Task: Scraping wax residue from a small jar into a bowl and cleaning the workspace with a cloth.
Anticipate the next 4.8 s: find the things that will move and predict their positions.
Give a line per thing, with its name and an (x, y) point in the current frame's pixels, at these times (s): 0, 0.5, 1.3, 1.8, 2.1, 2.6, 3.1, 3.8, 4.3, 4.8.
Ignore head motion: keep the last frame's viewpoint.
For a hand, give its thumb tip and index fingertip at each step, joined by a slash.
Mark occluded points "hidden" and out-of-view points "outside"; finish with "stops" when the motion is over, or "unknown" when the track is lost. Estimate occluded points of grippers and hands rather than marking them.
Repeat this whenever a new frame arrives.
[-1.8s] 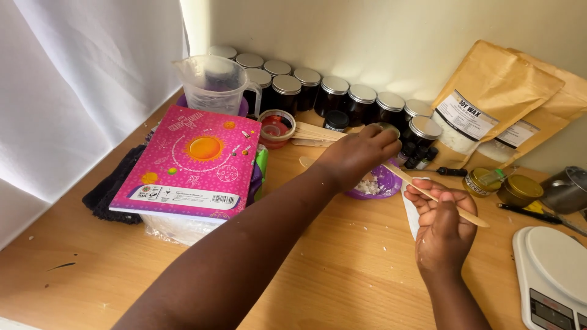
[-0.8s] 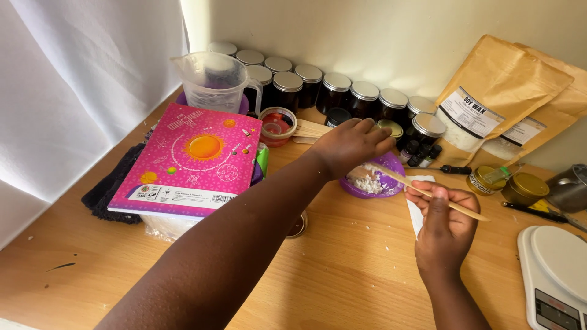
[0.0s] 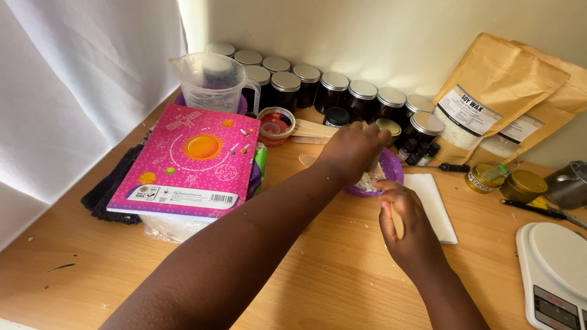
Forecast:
small round candle tin with white wax: (371, 161) (373, 166) (358, 250) (357, 251) (357, 251) (357, 251) (358, 252) (309, 189) (298, 174) (288, 161)
flat wooden stick: (393, 211) (417, 190) (415, 188) (409, 186) (407, 184) (395, 173) stops
left hand: (365, 166)/(378, 143) (381, 186)/(362, 157) (354, 277)/(356, 228) (338, 192)/(339, 191) (329, 186)/(350, 184) (320, 181)/(321, 170) (382, 252)/(376, 224) (315, 205)/(296, 172) (320, 180)/(279, 137) (303, 247)/(302, 233)
right hand: (385, 207)/(380, 201) (412, 190)/(422, 191) (434, 186)/(436, 185) (464, 195)/(458, 195) (461, 197)/(463, 197) (457, 194)/(451, 186) (480, 194)/(460, 198) (471, 198)/(446, 211) (415, 200)/(398, 208) (373, 218)/(367, 199)

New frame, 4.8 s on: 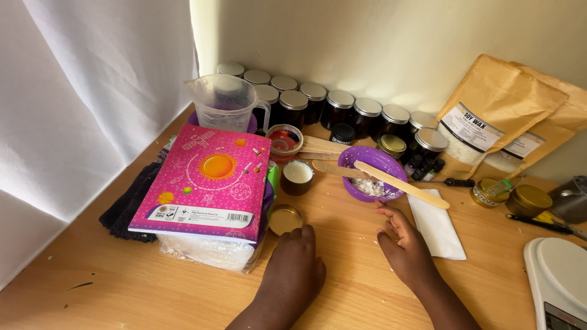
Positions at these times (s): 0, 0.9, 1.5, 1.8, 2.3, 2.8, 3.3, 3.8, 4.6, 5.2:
flat wooden stick: (340, 171) (340, 171) (340, 171) (340, 171) (340, 171) (340, 171) (340, 171) (340, 171) (340, 171) (338, 156)
dark folded cloth: (125, 205) (125, 205) (142, 196) (92, 162) (311, 211) (468, 283) (389, 248) (370, 288) (369, 245) (340, 242)
left hand: (313, 261)/(312, 247) (79, 162)/(87, 159) (136, 186)/(131, 192) (86, 156)/(85, 159) (290, 173)/(271, 177) (329, 242)/(322, 232) (302, 237)/(304, 226) (294, 242)/(296, 230) (317, 222)/(321, 206) (347, 178)/(347, 177)
right hand: (381, 232)/(375, 213) (331, 176)/(303, 173) (254, 178)/(244, 176) (250, 181)/(235, 180) (324, 205)/(296, 164) (467, 280)/(460, 265) (390, 250)/(393, 248) (408, 303)/(361, 280) (369, 218)/(376, 233) (344, 212)/(345, 200)

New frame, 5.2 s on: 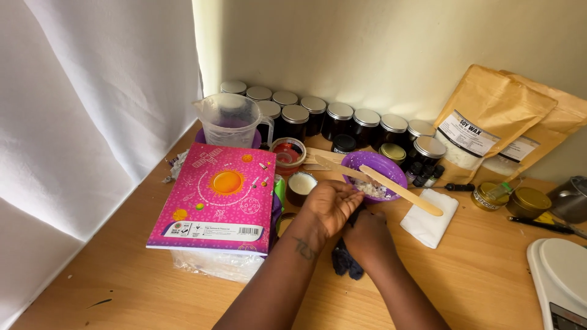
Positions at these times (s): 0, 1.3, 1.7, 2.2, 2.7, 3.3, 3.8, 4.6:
dark folded cloth: (347, 252) (328, 234) (357, 282) (417, 307) (361, 298) (373, 275) (380, 288) (373, 272)
left hand: (351, 190)/(351, 188) (292, 258)/(302, 248) (297, 257)/(308, 242) (310, 248)/(313, 244) (325, 234)/(320, 214) (383, 267)/(380, 255) (384, 299)/(383, 268) (363, 289)/(356, 251)
right hand: (350, 222)/(350, 211) (349, 242)/(324, 225) (377, 286)/(335, 283) outside/(409, 294) (367, 302)/(348, 270) (384, 262)/(372, 245) (436, 244)/(448, 210) (393, 253)/(383, 224)

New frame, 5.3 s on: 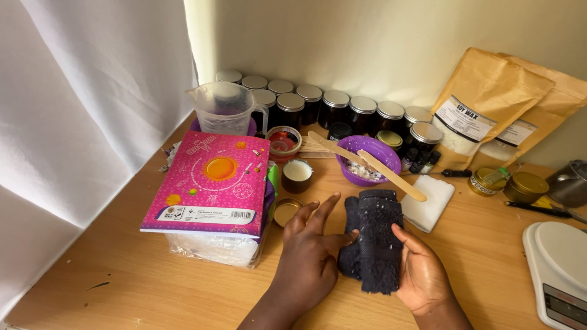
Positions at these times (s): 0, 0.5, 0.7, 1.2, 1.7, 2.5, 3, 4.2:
dark folded cloth: (374, 240) (373, 265) (329, 247) (300, 284) (406, 318) (320, 277) (440, 289) (326, 263)
pink notebook: (210, 182) (202, 177) (201, 177) stops
left hand: (326, 258)/(357, 236) (251, 243)/(270, 232) (246, 242)/(265, 234) (252, 248)/(269, 245) (258, 249)/(276, 248) (289, 296)/(309, 283) (259, 301)/(272, 276) (265, 270)/(257, 249)
right hand: (394, 227)/(373, 217) (366, 257)/(360, 231) (332, 262)/(323, 230) (321, 289)/(288, 303) (429, 327)/(390, 327) (344, 287)/(320, 246) (453, 295)/(437, 258) (335, 267)/(344, 244)

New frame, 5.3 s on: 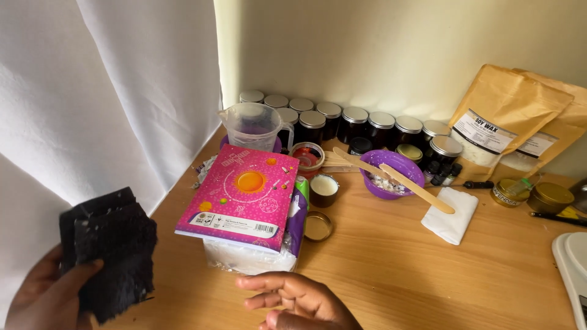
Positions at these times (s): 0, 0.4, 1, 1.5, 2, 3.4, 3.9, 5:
dark folded cloth: (110, 252) (178, 204) (190, 187) (200, 179) (190, 202) stops
white paper napkin: (449, 215) (449, 215) (449, 215) (449, 215) (458, 214) (564, 208) (432, 290) (433, 285)
white paper napkin: hidden hidden hidden hidden hidden (483, 233) (476, 221) (515, 231)
left hand: (104, 261)/(83, 237) (166, 209)/(163, 192) (202, 186)/(200, 198) (202, 185)/(200, 193) (162, 159)/(175, 152) (377, 241)/(383, 250) (371, 237)/(377, 241) (378, 243)/(382, 249)
right hand: (269, 316)/(249, 283) (277, 283)/(260, 279) (423, 198)/(420, 189) (469, 205)/(471, 199) (444, 239)/(451, 235) (555, 228)/(564, 230) (463, 250)/(466, 254) (401, 315)/(393, 268)

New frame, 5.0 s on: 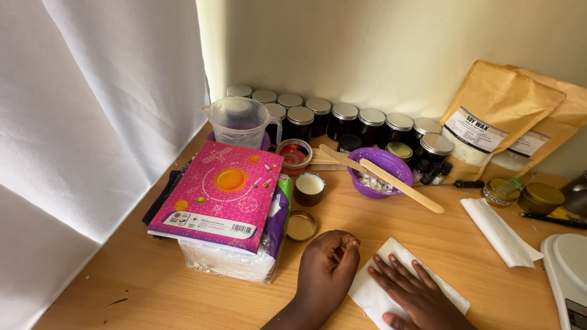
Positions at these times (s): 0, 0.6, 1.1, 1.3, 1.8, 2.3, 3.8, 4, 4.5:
white paper napkin: (408, 286) (452, 264) (437, 219) (427, 222) (392, 243) (354, 219) (409, 312) (425, 287) (417, 236)
left hand: (352, 242)/(358, 248) (353, 245)/(360, 250) (353, 244)/(359, 250) (353, 242)/(358, 248) (359, 245)/(363, 253) (335, 231)/(338, 243) (342, 237)/(343, 244) (343, 239)/(345, 245) (347, 239)/(348, 246)
right hand: (380, 315)/(373, 267) (434, 254)/(438, 232) (415, 212)/(418, 190) (407, 221)/(400, 196) (365, 245)/(366, 216) (334, 231)/(324, 203) (400, 327)/(390, 288) (410, 286)/(404, 253) (393, 235)/(385, 210)

